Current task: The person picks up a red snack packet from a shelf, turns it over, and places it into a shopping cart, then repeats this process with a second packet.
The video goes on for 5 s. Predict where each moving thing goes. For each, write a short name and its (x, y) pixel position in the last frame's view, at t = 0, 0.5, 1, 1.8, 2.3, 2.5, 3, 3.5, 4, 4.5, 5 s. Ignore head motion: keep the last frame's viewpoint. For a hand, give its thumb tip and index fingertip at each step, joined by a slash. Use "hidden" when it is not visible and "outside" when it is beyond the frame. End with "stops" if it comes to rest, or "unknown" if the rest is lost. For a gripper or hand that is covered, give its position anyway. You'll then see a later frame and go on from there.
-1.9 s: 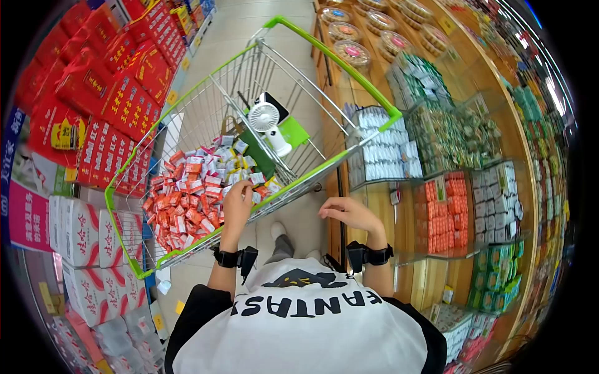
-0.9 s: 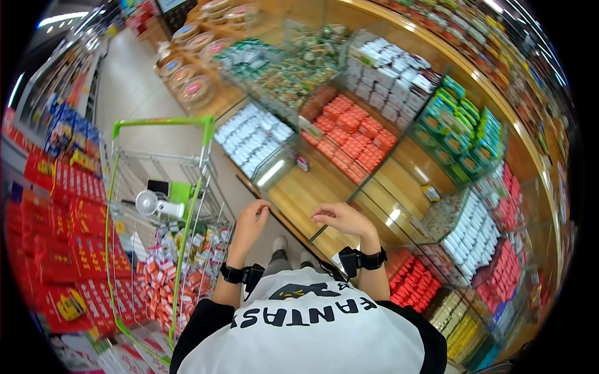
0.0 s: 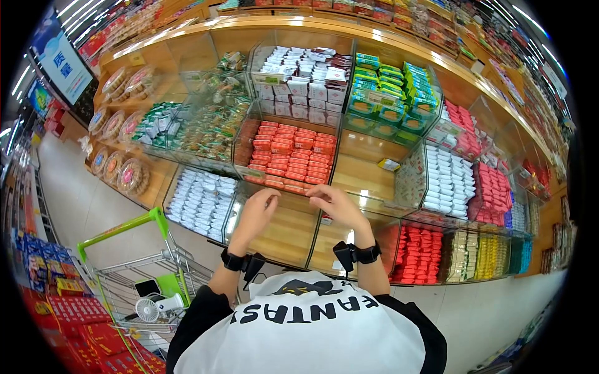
red snack packet: (282, 147) (282, 147) (282, 147) (285, 143) (285, 144) (285, 141) (300, 164) (293, 186) (294, 208) (291, 227) (267, 247)
left hand: (276, 198)/(278, 193) (285, 162)/(286, 160) (281, 154)/(283, 154) (283, 156)/(283, 152) (276, 155)/(278, 154) (278, 154)/(282, 151) (291, 179)/(300, 172) (286, 191)/(287, 180) (289, 208)/(291, 197) (299, 232)/(281, 195) (272, 255)/(245, 226)
right hand: (313, 198)/(310, 194) (306, 165)/(306, 162) (308, 165)/(309, 158) (308, 170)/(307, 167) (309, 170)/(307, 167) (309, 169)/(306, 167) (304, 177)/(306, 164) (296, 186)/(307, 182) (300, 211)/(312, 208) (295, 216)/(297, 204) (275, 253)/(269, 241)

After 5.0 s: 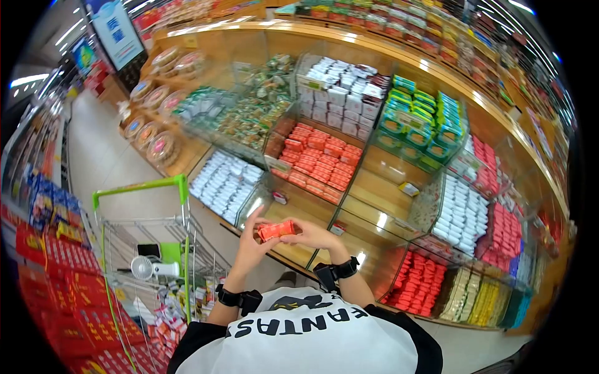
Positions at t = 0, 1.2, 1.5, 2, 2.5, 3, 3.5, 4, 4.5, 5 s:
red snack packet: (276, 230) (228, 266) (206, 272) (183, 274) (145, 293) (146, 325) (153, 343) (162, 351) (164, 352) (171, 360)
left hand: (278, 239)/(261, 206) (222, 268)/(214, 255) (200, 274)/(192, 261) (176, 274)/(171, 261) (141, 291)/(135, 280) (143, 327)/(138, 320) (153, 348)/(149, 345) (161, 358)/(162, 358) (172, 358)/(172, 361) (181, 367)/(182, 369)
right hand: (282, 238)/(279, 227) (235, 259)/(235, 260) (211, 266)/(213, 266) (186, 271)/(192, 269) (152, 292)/(155, 288) (150, 322)/(154, 317) (150, 337)/(155, 334) (157, 343)/(158, 341) (161, 346)/(157, 343) (166, 352)/(165, 351)

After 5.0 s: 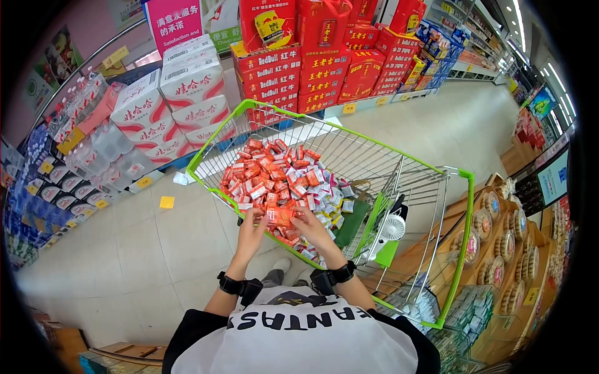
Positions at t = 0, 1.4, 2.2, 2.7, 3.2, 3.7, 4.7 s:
red snack packet: (280, 216) (267, 209) hidden hidden hidden hidden hidden
left hand: (265, 216)/(262, 213) (255, 208)/(253, 205) (259, 192)/(260, 187) (280, 204)/(282, 201) (346, 212)/(347, 215) (404, 264)/(403, 265) (392, 264)/(399, 264)
right hand: (292, 217)/(292, 208) (278, 206)/(283, 199) (276, 201)/(279, 179) (290, 209)/(287, 201) (350, 221)/(350, 215) (408, 269)/(406, 266) unknown

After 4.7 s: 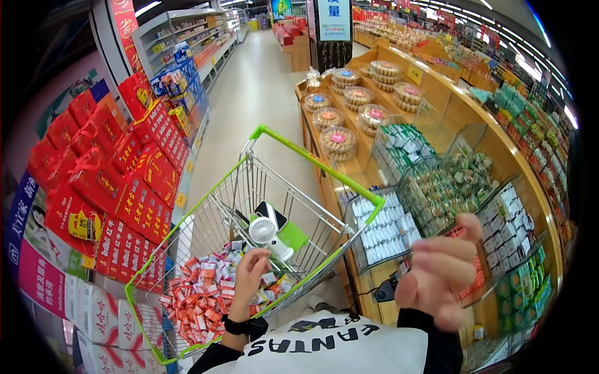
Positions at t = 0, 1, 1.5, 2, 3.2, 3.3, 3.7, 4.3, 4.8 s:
left hand: (265, 258)/(269, 251) (262, 261)/(264, 253) (263, 259)/(266, 254) (295, 283)/(300, 277) (426, 314)/(428, 315) (437, 319)/(439, 320) (451, 312)/(453, 314) (453, 276)/(454, 279) (463, 250)/(464, 246)
right hand: (407, 258)/(433, 303) (402, 342)/outside (340, 294)/(365, 326) (394, 248)/(387, 233) (472, 356)/(477, 353) (469, 358)/(474, 355) (481, 342)/(487, 338) (481, 302)/(484, 296) (469, 295)/(471, 289)

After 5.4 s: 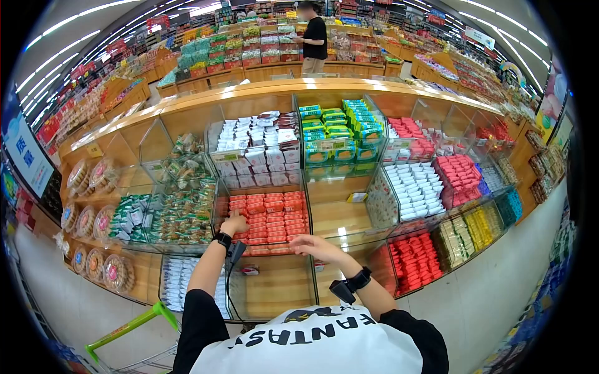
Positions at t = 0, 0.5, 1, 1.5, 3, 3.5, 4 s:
red snack packet: (238, 215) (239, 216) (236, 218) (240, 217) (288, 259) (283, 266) (289, 281)
left hand: (248, 225)/(242, 222) (246, 225)/(241, 225) (246, 228)/(241, 227) (248, 227)/(245, 222) (282, 260)/(282, 247) (275, 265)/(280, 257) (278, 278)/(283, 274)
right hand: (297, 246)/(291, 243) (294, 248)/(288, 246) (294, 252)/(288, 250) (293, 253)/(286, 251) (295, 265)/(289, 247) (286, 269)/(284, 256) (293, 287)/(286, 274)

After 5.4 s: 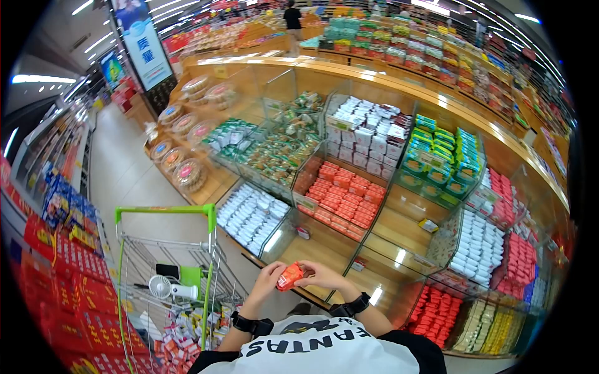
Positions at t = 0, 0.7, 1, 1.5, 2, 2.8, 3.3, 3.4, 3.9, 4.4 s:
red snack packet: (291, 276) (274, 293) (253, 286) (215, 294) (184, 315) (171, 338) (182, 360) (183, 364) outside outside
left hand: (283, 265)/(289, 267) (270, 291)/(268, 279) (253, 294)/(242, 272) (216, 305)/(200, 283) (188, 323)/(172, 309) (176, 342)/(159, 339) (187, 364)/(175, 367) (188, 368)/(177, 372) outside outside
right hand: (296, 282)/(293, 262) (282, 297)/(273, 277) (262, 291)/(258, 271) (223, 299)/(219, 281) (194, 317)/(185, 302) (178, 332)/(164, 325) (184, 354)/(175, 350) (186, 357)/(177, 353) (181, 368)/(179, 366) outside

